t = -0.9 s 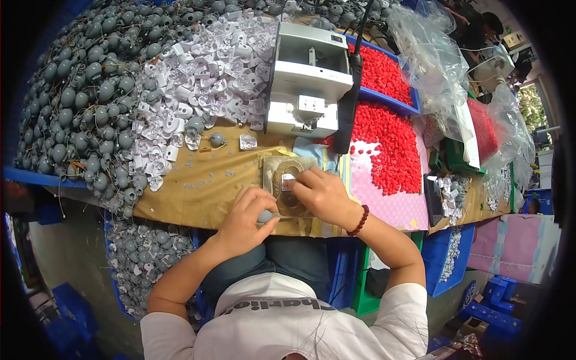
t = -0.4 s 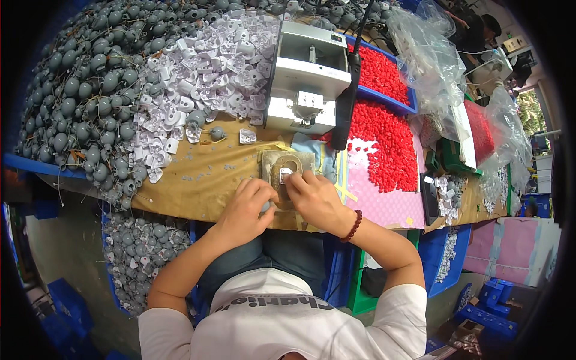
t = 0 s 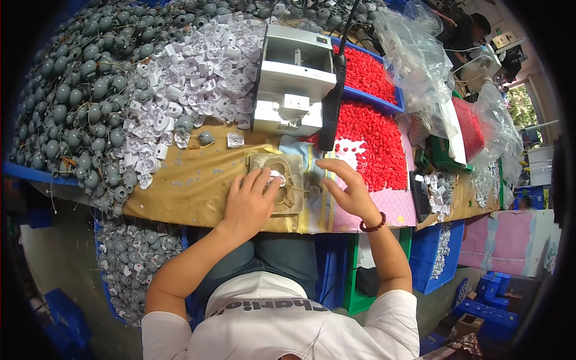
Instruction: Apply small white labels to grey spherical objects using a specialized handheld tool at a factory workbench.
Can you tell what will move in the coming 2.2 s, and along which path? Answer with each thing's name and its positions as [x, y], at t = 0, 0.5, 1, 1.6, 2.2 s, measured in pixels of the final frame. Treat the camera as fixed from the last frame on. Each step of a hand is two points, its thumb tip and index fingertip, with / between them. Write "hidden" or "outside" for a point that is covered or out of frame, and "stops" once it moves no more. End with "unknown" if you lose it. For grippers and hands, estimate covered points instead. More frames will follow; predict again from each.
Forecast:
grey sphere with wire: [313, 190] [315, 164] [280, 171] [280, 181] [281, 181]
black corded electric screwdriver: [332, 104] [332, 104] [332, 104] [332, 100] [398, 92]
left hand: [267, 200]/[278, 179] [267, 200]/[274, 181] [267, 196]/[270, 185] [274, 185]/[275, 172] [276, 187]/[277, 170]
right hand: [319, 189]/[314, 172] [310, 174]/[315, 156] [282, 181]/[282, 162] [327, 115]/[339, 98] [340, 91]/[366, 63]

